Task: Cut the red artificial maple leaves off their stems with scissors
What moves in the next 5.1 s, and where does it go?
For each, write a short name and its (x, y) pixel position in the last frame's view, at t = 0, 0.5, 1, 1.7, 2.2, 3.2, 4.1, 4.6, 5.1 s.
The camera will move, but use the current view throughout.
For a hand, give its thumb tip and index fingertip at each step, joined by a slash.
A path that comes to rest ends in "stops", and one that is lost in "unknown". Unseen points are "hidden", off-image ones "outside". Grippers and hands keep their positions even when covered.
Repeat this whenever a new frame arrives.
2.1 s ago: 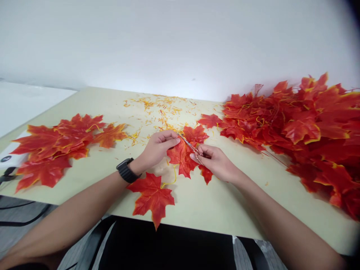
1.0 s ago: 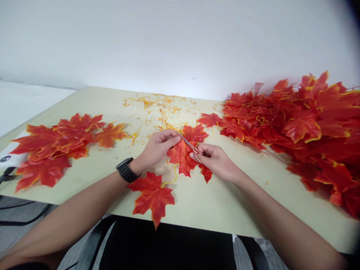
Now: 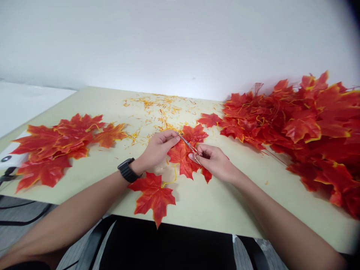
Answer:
small silver scissors: (191, 146) (191, 147) (191, 147) (209, 136) (214, 130) (212, 130) outside outside (302, 89)
red two-leaf maple sprig: (168, 176) (168, 176) (168, 176) (175, 172) (181, 165) (179, 165) (356, 109) hidden hidden
left hand: (182, 138)/(178, 144) (182, 137)/(178, 143) (182, 138)/(179, 143) (182, 134)/(178, 143) (182, 134)/(179, 144) (178, 131)/(179, 143) (170, 124)/(173, 136) (170, 123)/(173, 135) (167, 123)/(172, 135)
right hand: (189, 154)/(204, 159) (189, 154)/(204, 159) (190, 153)/(205, 159) (200, 145)/(213, 149) (205, 140)/(218, 146) (204, 139)/(216, 146) outside unknown

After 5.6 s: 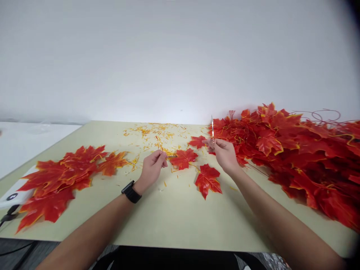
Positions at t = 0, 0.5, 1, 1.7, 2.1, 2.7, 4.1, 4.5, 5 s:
small silver scissors: (213, 133) (193, 157) (193, 153) (193, 152) (198, 151) (199, 152) (196, 152) (185, 163) (183, 167)
red two-leaf maple sprig: (195, 167) (193, 170) (192, 164) (191, 161) (192, 161) (187, 171) (182, 174) (182, 175) (180, 176)
left hand: (167, 153)/(167, 161) (171, 156)/(170, 163) (169, 155)/(168, 162) (173, 165)/(178, 157) (173, 161)/(171, 148) (162, 147)/(170, 152) (172, 160)/(167, 165) (172, 159)/(171, 163) (173, 160)/(172, 164)
right hand: (205, 139)/(210, 150) (191, 161)/(198, 172) (193, 159)/(195, 169) (196, 159)/(195, 165) (196, 158)/(195, 167) (189, 162)/(186, 170) (192, 158)/(203, 171) (182, 170)/(195, 176) (181, 173)/(194, 179)

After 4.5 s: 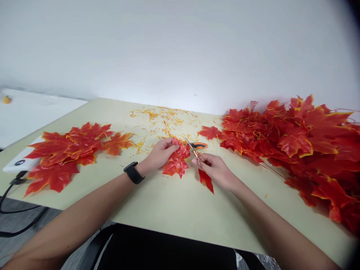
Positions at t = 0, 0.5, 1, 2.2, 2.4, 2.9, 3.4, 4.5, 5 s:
small silver scissors: (195, 152) (193, 156) (192, 157) (190, 156) (190, 156) (190, 156) (194, 153) (192, 160) (193, 158)
red two-leaf maple sprig: (190, 164) (188, 166) (189, 166) (188, 168) (188, 168) (188, 168) (189, 168) (187, 181) (189, 178)
left hand: (181, 146)/(179, 150) (182, 147)/(180, 151) (183, 148)/(181, 153) (183, 147)/(179, 154) (184, 148)/(180, 154) (184, 148)/(181, 154) (182, 146)/(176, 151) (184, 154)/(180, 159) (183, 148)/(179, 155)
right hand: (191, 159)/(205, 168) (190, 162)/(203, 171) (190, 162)/(201, 171) (189, 164)/(200, 172) (189, 164)/(199, 172) (189, 163)/(199, 172) (191, 160)/(205, 170) (191, 166)/(199, 175) (192, 164)/(202, 173)

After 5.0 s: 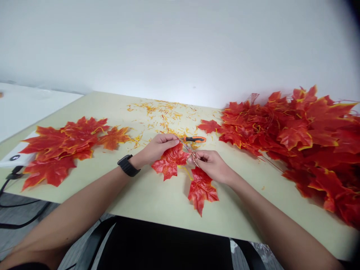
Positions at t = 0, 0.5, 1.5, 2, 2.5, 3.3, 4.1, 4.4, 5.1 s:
small silver scissors: (191, 151) (190, 152) (193, 145) (203, 145) (203, 139) (200, 139) (191, 148) stops
red two-leaf maple sprig: (186, 172) (186, 172) (188, 171) (188, 162) (192, 163) (195, 167) (188, 160) stops
left hand: (181, 141)/(177, 148) (181, 140)/(176, 149) (181, 138)/(174, 148) (177, 132)/(172, 141) (180, 137)/(175, 146) (191, 156)/(189, 160) (180, 138)/(178, 142) stops
right hand: (190, 158)/(200, 166) (190, 157)/(198, 167) (191, 152)/(204, 162) (195, 147)/(205, 154) (194, 151)/(205, 154) (193, 151)/(204, 156) (189, 155)/(205, 160) (188, 157)/(205, 162) (190, 156)/(203, 163)

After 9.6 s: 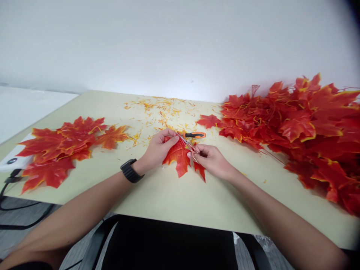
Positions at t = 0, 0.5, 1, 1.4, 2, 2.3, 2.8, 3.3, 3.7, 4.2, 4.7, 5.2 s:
small silver scissors: (189, 145) (189, 145) (189, 146) (188, 147) (188, 147) (188, 147) (200, 136) (195, 139) (196, 138) (195, 140) (190, 143) (190, 144)
red two-leaf maple sprig: (187, 157) (187, 158) (187, 158) (188, 160) (187, 161) (187, 160) (191, 156) (189, 144) (191, 146) (184, 137) (183, 136) (182, 139)
left hand: (181, 137)/(177, 140) (181, 137)/(177, 140) (181, 137)/(177, 140) (181, 137)/(178, 142) (181, 138)/(178, 143) (180, 138)/(178, 143) (179, 136)/(177, 141) (175, 132)/(173, 136) (187, 144)/(183, 142) (179, 136)/(175, 139) (178, 134)/(174, 138) (176, 133)/(174, 138)
right hand: (188, 153)/(201, 159) (187, 153)/(200, 159) (186, 153)/(200, 160) (186, 154)/(200, 160) (186, 154)/(200, 160) (186, 153)/(199, 160) (194, 143)/(204, 153) (189, 147)/(202, 156) (192, 147)/(201, 154) (195, 148)/(210, 153) (191, 153)/(207, 156) (193, 154)/(206, 156)

